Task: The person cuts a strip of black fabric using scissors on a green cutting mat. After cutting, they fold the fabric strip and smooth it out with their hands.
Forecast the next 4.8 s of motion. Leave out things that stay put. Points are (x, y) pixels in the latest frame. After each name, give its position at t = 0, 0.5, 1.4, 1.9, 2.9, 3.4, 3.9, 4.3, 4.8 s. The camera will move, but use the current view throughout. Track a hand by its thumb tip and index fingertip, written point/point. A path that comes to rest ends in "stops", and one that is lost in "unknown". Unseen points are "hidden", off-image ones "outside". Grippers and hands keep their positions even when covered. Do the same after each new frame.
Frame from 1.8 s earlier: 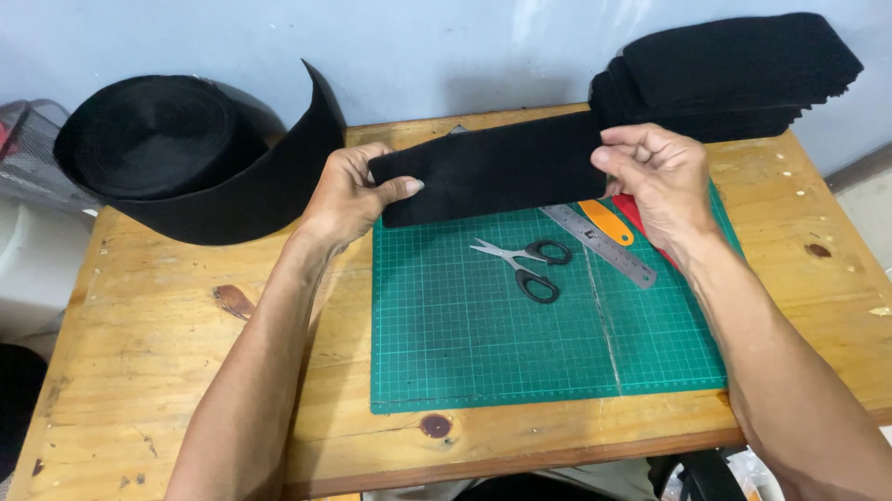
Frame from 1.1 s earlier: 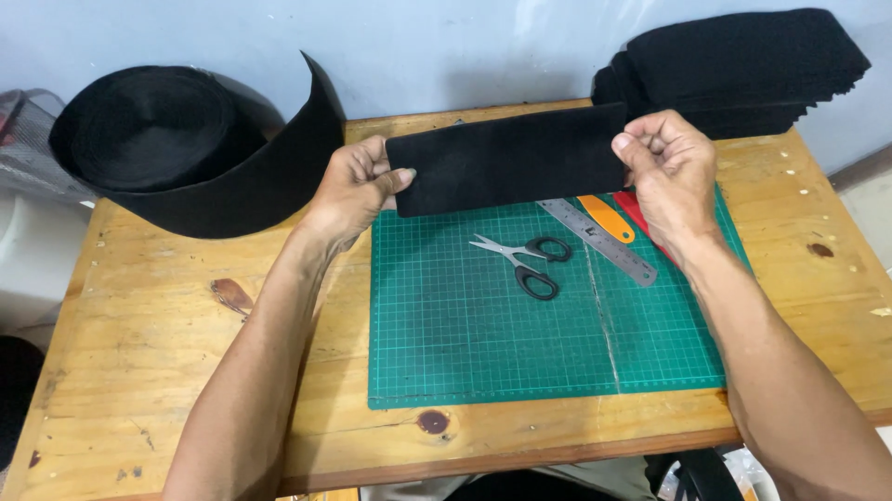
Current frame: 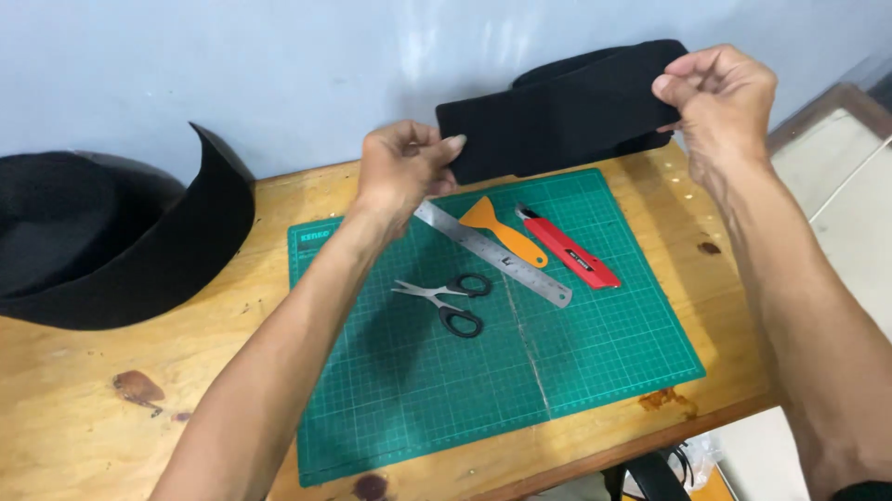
cut black fabric piece: (560, 116) (610, 66) (558, 93) (558, 93) hidden hidden hidden hidden hidden
roll of black fabric strip: (111, 250) (111, 250) (65, 241) (117, 280) (342, 348) (381, 347) (394, 352) (383, 375) (382, 360)
left hand: (464, 137)/(440, 146) (539, 78)/(517, 93) (202, 237)/(149, 194) (273, 314)/(275, 329) (296, 349)/(216, 323) (323, 373)/(294, 317) (313, 425)/(299, 339) (304, 430)/(306, 396) (323, 400)/(329, 314)
right hand: (658, 81)/(672, 73) (697, 47)/(699, 39) (435, 316)/(434, 292) (388, 306)/(360, 245) (546, 354)/(535, 328) (559, 335)/(572, 297) (568, 333)/(588, 289) (569, 339)/(579, 286) (567, 344)/(600, 286)

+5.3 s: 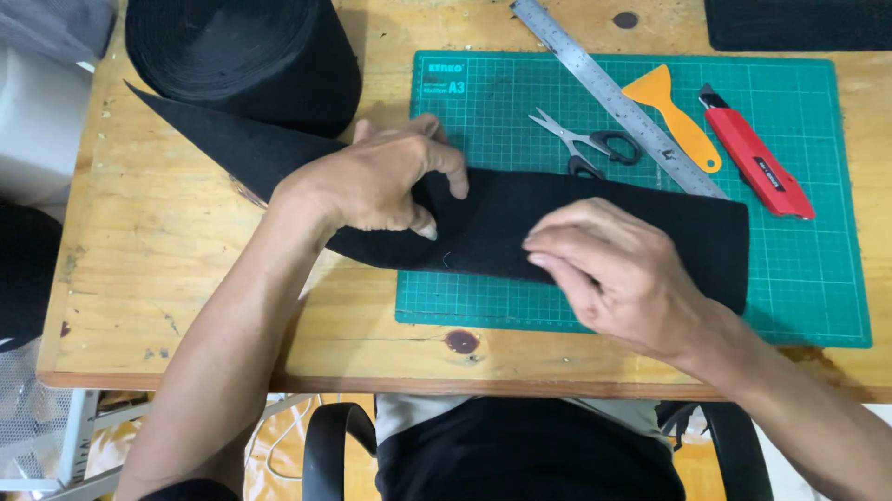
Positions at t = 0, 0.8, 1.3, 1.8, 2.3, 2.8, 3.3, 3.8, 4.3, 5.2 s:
roll of black fabric strip: (481, 225) (494, 218) (496, 231) (537, 234) (565, 251) (590, 249) (486, 229) (475, 232) (505, 231) (629, 235)
orange plastic scraper: (672, 116) (672, 116) (672, 116) (672, 116) (672, 116) (672, 116) (672, 116) (662, 85) stops
red utility knife: (755, 156) (755, 156) (755, 156) (755, 156) (755, 156) (755, 156) (747, 131) (735, 99) (768, 109) (768, 109)
left hand: (428, 240)/(459, 200) (465, 232)/(462, 194) (466, 236)/(466, 198) (496, 259)/(476, 209) (520, 276)/(495, 235) (566, 265)/(576, 223) (635, 280)/(665, 228) (637, 270)/(664, 214) (648, 265)/(682, 213) (624, 290)/(697, 137)
right hand: (533, 251)/(532, 247) (476, 316)/(488, 323) (723, 435)/(738, 458) (792, 336)/(792, 297) (727, 287)/(759, 241) (759, 281)/(752, 230) (746, 210)/(788, 179) (706, 164)/(682, 152) (746, 319)/(776, 284) (773, 239)/(778, 209)

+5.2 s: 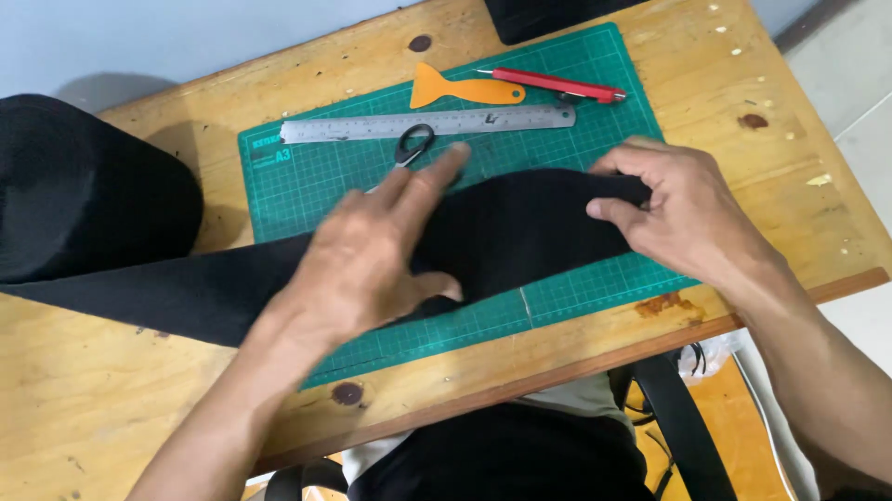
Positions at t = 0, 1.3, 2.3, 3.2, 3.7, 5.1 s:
roll of black fabric strip: (453, 248) (394, 262) (430, 254) (430, 252) (472, 230) (475, 232)
left hand: (461, 301)/(457, 149) (596, 291)/(612, 206) (609, 276)/(628, 196) (635, 253)/(628, 204) (655, 255)/(655, 177) (654, 257)/(660, 173)
right hand: (588, 209)/(587, 179) (662, 252)/(658, 229) (657, 237)/(653, 214) (655, 240)/(656, 218) (675, 246)/(689, 231) (683, 247)/(691, 236)

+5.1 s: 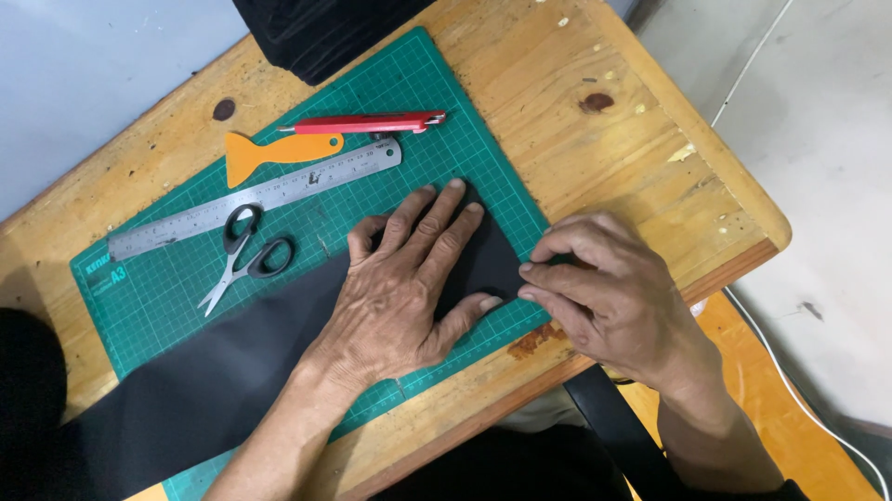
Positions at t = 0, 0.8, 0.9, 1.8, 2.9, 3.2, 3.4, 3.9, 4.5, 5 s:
right hand: (518, 288)/(523, 274) (544, 279)/(529, 277) (539, 281)/(529, 277) (525, 291)/(530, 282) (531, 273)/(527, 272) (526, 280)/(520, 274) (525, 276)/(519, 270) (526, 273)/(520, 269) (533, 268)/(524, 266) (539, 271)/(524, 277)

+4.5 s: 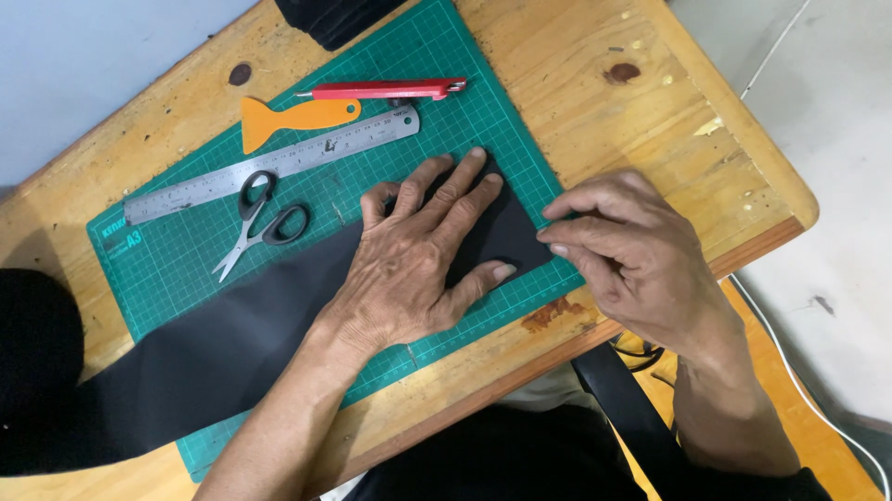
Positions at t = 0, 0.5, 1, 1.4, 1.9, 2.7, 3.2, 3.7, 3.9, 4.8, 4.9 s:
roll of black fabric strip: (272, 317) (269, 319) (268, 320) (268, 328) (235, 348) (210, 354) (294, 348) (261, 307) (263, 308) (301, 333) (303, 333)
left hand: (506, 271)/(495, 177) (507, 271)/(497, 177) (508, 273)/(487, 183) (507, 274)/(490, 183) (480, 284)/(468, 193) (400, 334)/(397, 251) (279, 389)/(283, 303) (263, 403)/(275, 319) (259, 400)/(275, 323) (278, 392)/(284, 319) (279, 392)/(283, 317)
right hand: (552, 239)/(542, 237) (557, 242)/(542, 249) (536, 258)/(542, 247) (503, 221)/(490, 198) (488, 246)/(477, 190) (499, 283)/(479, 191) (506, 272)/(493, 190) (515, 265)/(495, 181) (522, 262)/(499, 178) (507, 277)/(481, 196) (519, 277)/(478, 197)

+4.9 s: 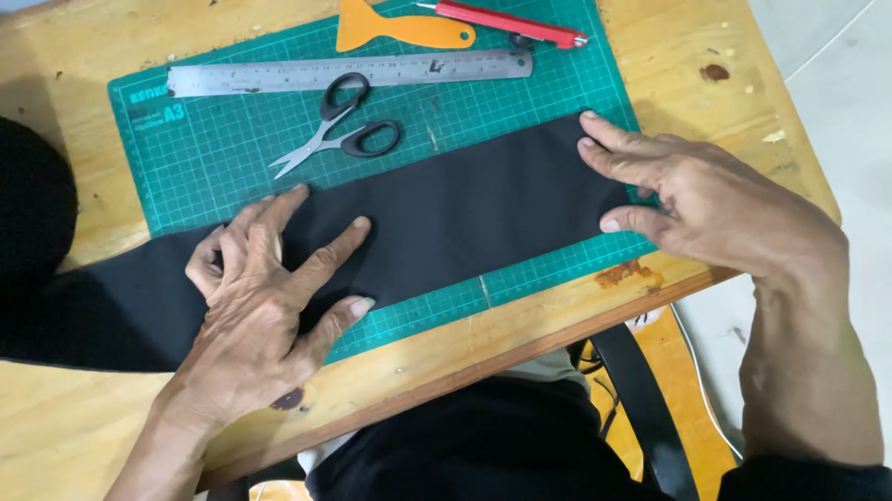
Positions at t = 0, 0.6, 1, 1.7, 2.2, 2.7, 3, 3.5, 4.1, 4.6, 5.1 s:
roll of black fabric strip: (383, 250) (385, 252) (381, 250) (346, 269) (344, 268) (341, 271) (350, 261) (349, 258) stops
left hand: (360, 304)/(366, 229) (361, 308)/(367, 232) (363, 305)/(367, 230) (307, 320)/(330, 244) (304, 325)/(317, 248) (303, 327)/(320, 257) (303, 326)/(323, 259) (303, 325)/(325, 257) (299, 324)/(326, 263) (301, 326)/(328, 265) (313, 330)/(333, 278)
right hand: (610, 231)/(580, 150) (645, 218)/(577, 151) (638, 218)/(579, 151) (638, 209)/(587, 145) (641, 205)/(595, 146) (634, 210)/(583, 148) (638, 222)/(579, 152) (641, 223)/(579, 153) (642, 219)/(578, 152) (638, 220)/(578, 152) (638, 209)/(576, 150)

